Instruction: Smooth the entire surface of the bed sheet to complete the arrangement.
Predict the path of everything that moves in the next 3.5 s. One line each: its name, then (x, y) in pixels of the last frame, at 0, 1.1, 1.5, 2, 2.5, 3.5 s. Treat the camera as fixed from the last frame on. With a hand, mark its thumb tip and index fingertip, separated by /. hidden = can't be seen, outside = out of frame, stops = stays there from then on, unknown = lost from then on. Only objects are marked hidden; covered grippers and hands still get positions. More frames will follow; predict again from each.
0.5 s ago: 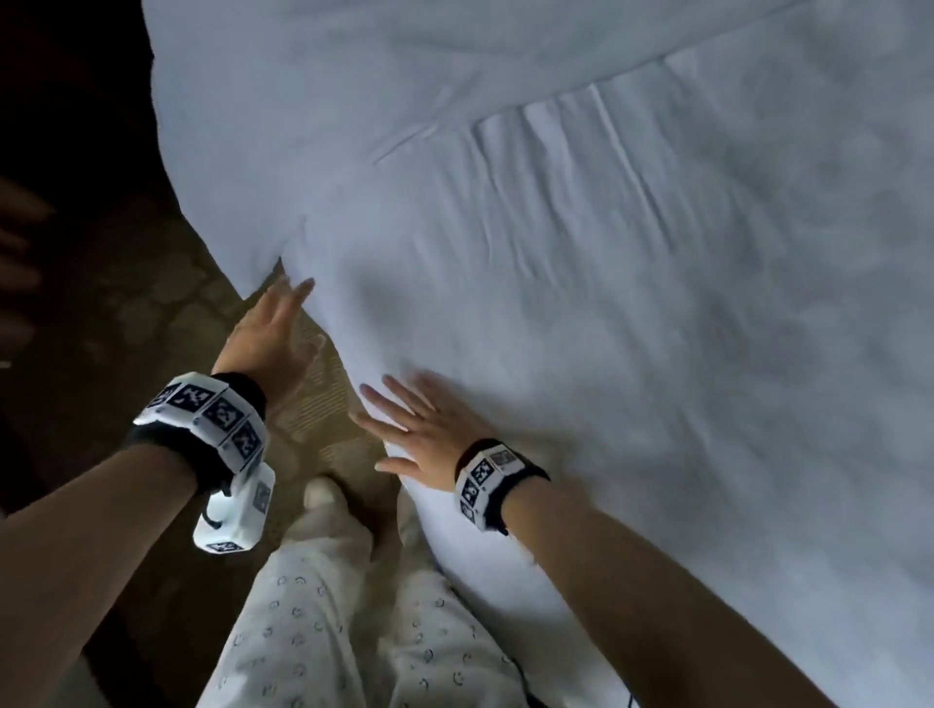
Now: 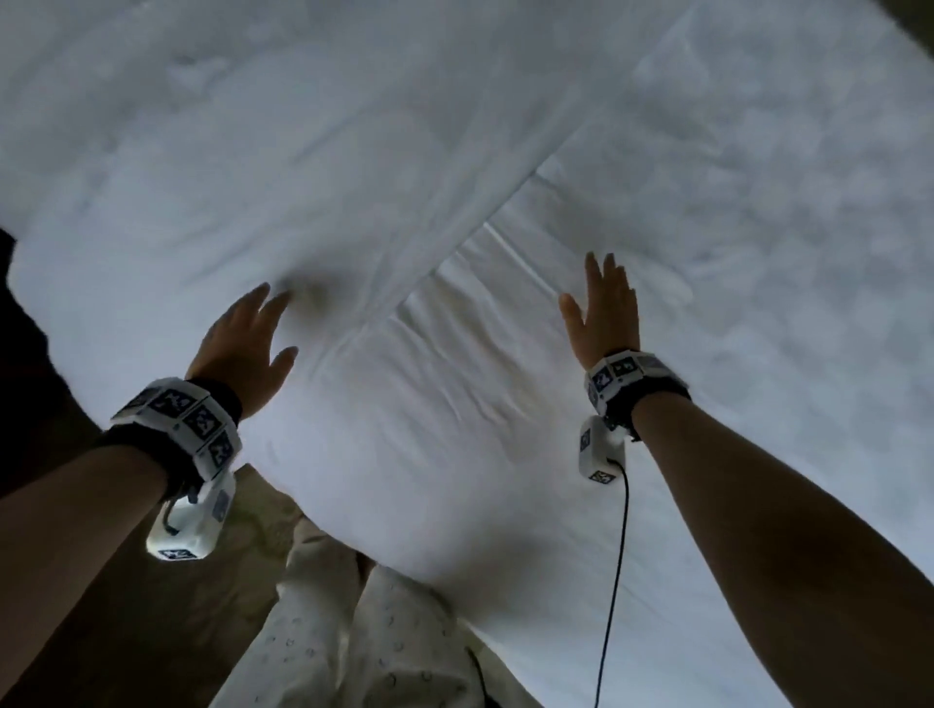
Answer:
left hand: (290, 346)/(279, 287) (367, 231)/(345, 193) (305, 302)/(293, 256) (170, 342)/(132, 292) (191, 189)/(158, 131) (360, 68)/(363, 40)
right hand: (565, 292)/(592, 253) (491, 259)/(494, 228) (322, 475)/(319, 403) (414, 275)/(450, 258) (343, 164)/(359, 115) (406, 106)/(422, 77)

